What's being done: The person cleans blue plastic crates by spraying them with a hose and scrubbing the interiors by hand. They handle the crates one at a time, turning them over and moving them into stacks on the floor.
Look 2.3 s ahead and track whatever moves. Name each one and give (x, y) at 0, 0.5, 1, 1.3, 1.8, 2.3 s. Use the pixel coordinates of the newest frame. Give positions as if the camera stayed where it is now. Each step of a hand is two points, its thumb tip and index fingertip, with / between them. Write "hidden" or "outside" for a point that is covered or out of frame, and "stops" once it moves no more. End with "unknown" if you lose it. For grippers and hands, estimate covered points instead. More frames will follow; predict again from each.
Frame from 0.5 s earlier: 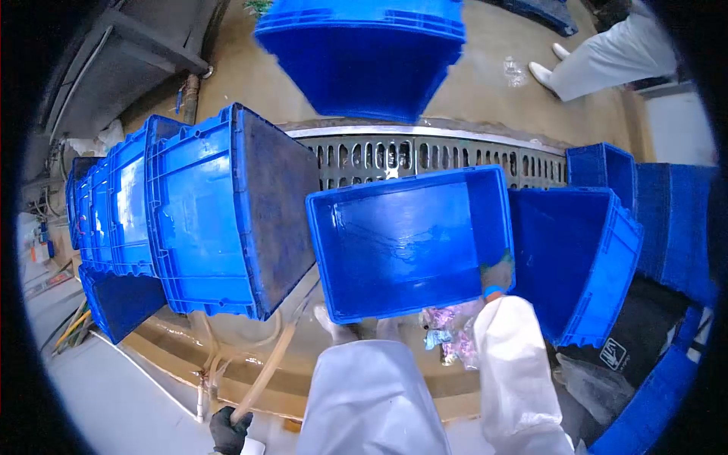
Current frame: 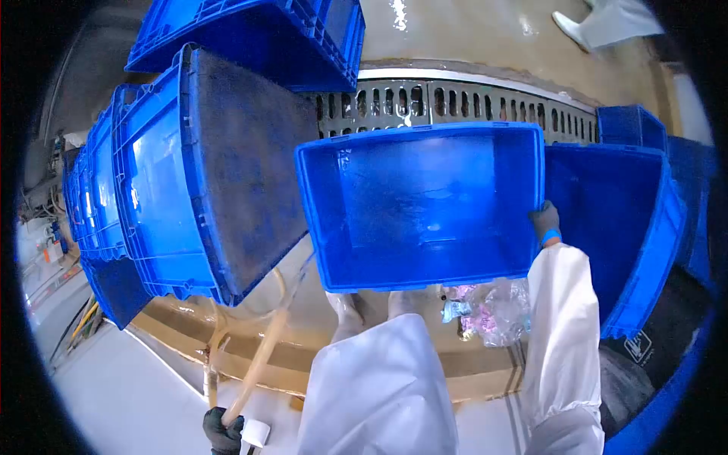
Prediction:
blue plastic crate: (421, 207) (432, 274) (397, 313) (396, 314) (422, 316) (439, 336)
beige rubber hose: (255, 370) (318, 398) (318, 400) (345, 396) (336, 381) (293, 393)
left hand: (238, 415)/(227, 409) (306, 420)/(287, 411) (329, 416)/(317, 401) (352, 409)/(341, 392) (345, 396)/(330, 383) (292, 410)/(279, 400)
right hand: (530, 212)/(535, 205) (512, 331)/(517, 321) (458, 383)/(467, 371) (454, 383)/(467, 368) (513, 351)/(521, 338) (393, 389)/(411, 374)

